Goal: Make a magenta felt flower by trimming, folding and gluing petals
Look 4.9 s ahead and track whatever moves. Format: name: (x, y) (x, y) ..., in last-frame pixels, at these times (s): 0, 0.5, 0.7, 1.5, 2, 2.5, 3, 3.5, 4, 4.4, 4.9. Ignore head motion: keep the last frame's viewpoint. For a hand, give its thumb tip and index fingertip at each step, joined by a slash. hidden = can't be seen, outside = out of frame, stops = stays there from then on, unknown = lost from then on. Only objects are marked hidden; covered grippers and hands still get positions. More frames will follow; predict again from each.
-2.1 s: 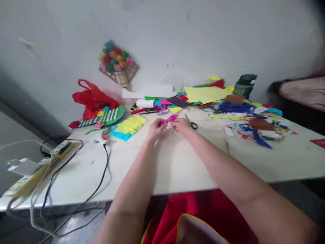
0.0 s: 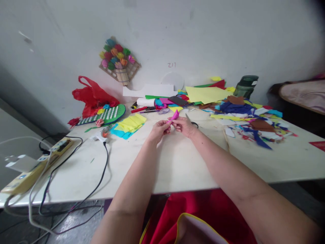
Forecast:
magenta folded felt flower: (172, 119) (170, 120) (171, 119) (171, 122) (170, 120) (171, 122) (170, 122) (167, 121) (166, 121) (165, 119) (166, 118)
thin gray string: hidden hidden hidden (174, 129) (173, 129) (173, 129) (174, 128) (173, 123) (172, 123) (170, 124) (173, 120)
left hand: (173, 122)/(170, 125) (173, 121)/(169, 123) (173, 120)/(170, 122) (172, 121)/(170, 125) (173, 122)/(170, 124) (170, 120)/(170, 124) (173, 123)/(170, 126) (170, 121)/(167, 124) (170, 121)/(167, 124) (168, 119)/(165, 121) (168, 119)/(165, 120)
right hand: (173, 121)/(170, 121) (171, 122)/(173, 123) (172, 120)/(173, 122) (169, 120)/(174, 124) (168, 119)/(172, 122) (173, 119)/(174, 121) (172, 117)/(173, 123) (171, 120)/(171, 124) (170, 121)/(173, 126) (169, 124)/(171, 127) (167, 124)/(168, 129)

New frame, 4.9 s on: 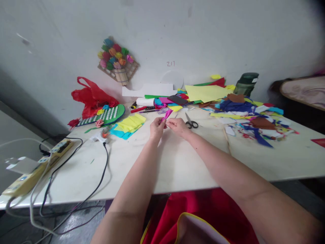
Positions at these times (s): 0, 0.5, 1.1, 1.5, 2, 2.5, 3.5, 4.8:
magenta folded felt flower: (166, 118) (164, 120) (166, 121) (168, 122) (170, 118) (171, 119) (160, 118) (156, 117)
black-handled scissors: (190, 122) (190, 122) (190, 122) (190, 122) (190, 122) (190, 121) (189, 119) (171, 125)
thin gray string: (173, 119) (170, 124) (173, 122) (174, 126) (175, 129) (176, 129) (175, 122) (166, 127)
left hand: (167, 119)/(165, 120) (167, 119)/(165, 120) (169, 122)/(167, 120) (171, 124)/(169, 121) (168, 122)/(170, 118) (172, 122)/(171, 122) (161, 119)/(162, 118) (158, 117)/(158, 117)
right hand: (166, 124)/(168, 128) (170, 123)/(171, 127) (175, 121)/(174, 122) (169, 118)/(168, 118) (171, 119)/(172, 116) (172, 116)/(171, 116) (191, 123)/(191, 119) (170, 124)/(171, 129)

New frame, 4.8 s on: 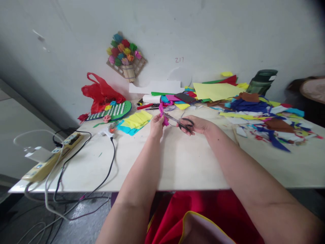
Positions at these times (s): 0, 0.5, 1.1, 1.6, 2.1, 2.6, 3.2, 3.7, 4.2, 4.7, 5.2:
black-handled scissors: (180, 122) (179, 122) (179, 123) (177, 123) (176, 122) (178, 122) (179, 120) (180, 120) (178, 120) (173, 124) (171, 125)
thin gray string: (173, 125) (172, 124) (173, 125) (171, 124) (171, 124) (171, 124) (171, 123) (172, 123) (171, 124) (182, 115) (182, 115)
right hand: (178, 121)/(178, 127) (177, 120)/(177, 126) (176, 121)/(177, 127) (173, 122)/(175, 127) (173, 120)/(175, 126) (176, 117)/(175, 126) (178, 114)/(176, 124) (179, 114)/(176, 123) (175, 115)/(175, 124) (167, 121)/(171, 127) (166, 118)/(168, 126)

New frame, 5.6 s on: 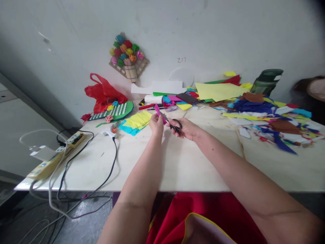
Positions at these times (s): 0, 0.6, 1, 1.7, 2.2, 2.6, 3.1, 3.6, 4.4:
magenta folded felt flower: (160, 115) (160, 115) (163, 116) (173, 118) (178, 118) (179, 123) (178, 123) (178, 124) (177, 129)
black-handled scissors: (172, 125) (174, 125) (192, 121) (201, 120) (205, 121) stops
thin gray string: (183, 115) (183, 115) (181, 121) (184, 117) hidden hidden hidden hidden hidden
left hand: (161, 114)/(162, 114) (163, 115)/(162, 115) (166, 115)/(165, 115) (175, 119)/(174, 119) (180, 121)/(178, 119) (182, 122)/(177, 121) (181, 123)/(180, 123) (179, 122)/(178, 123) (177, 115)/(178, 121)
right hand: (167, 118)/(168, 126) (167, 127)/(176, 129) (183, 122)/(189, 124) (201, 123)/(204, 118) (180, 115)/(180, 119) (177, 118)/(181, 122) (180, 116)/(182, 118) (179, 116)/(182, 118) (175, 123)/(179, 123)

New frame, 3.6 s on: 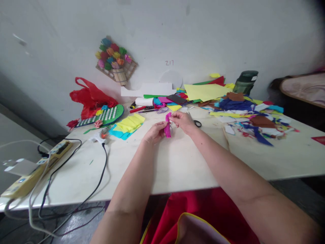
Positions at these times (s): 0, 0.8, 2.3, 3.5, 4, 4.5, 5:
magenta folded felt flower: (168, 125) (167, 131) (164, 130) (161, 128) (161, 128) (162, 128) (165, 125)
left hand: (169, 123)/(168, 125) (166, 117)/(168, 123) (163, 117)/(162, 125) unknown
right hand: (169, 118)/(172, 119) (164, 125)/(169, 124) (165, 128)/(163, 128) (165, 131)/(163, 128) (163, 129)/(162, 128) (162, 126)/(162, 126) (163, 120)/(168, 124)

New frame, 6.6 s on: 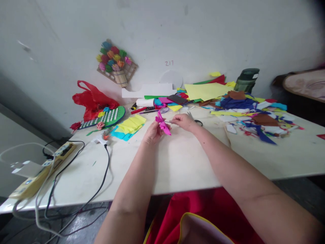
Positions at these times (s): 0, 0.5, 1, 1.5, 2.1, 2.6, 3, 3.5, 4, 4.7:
magenta folded felt flower: (162, 124) (166, 128) (169, 129) (168, 135) (166, 137) (168, 137) (167, 136) (163, 132) stops
thin gray string: (170, 123) (170, 123) (172, 123) (172, 124) (173, 124) (173, 124) (175, 125) (179, 125) stops
left hand: (161, 116)/(164, 120) (162, 117)/(167, 126) (164, 119)/(170, 126) (169, 128)/(169, 124) (171, 131)/(170, 132) (173, 132)/(171, 134) (174, 130)/(173, 132) (165, 124)/(166, 125) (164, 121)/(162, 124) (163, 124)/(163, 121)
right hand: (169, 121)/(173, 125) (172, 119)/(174, 122) (173, 118)/(175, 120) (173, 119)/(176, 120) (174, 117)/(177, 118) (175, 116)/(178, 118) (176, 119)/(179, 122) (192, 117)/(191, 117) (189, 123)/(193, 119) (195, 122)/(197, 119)

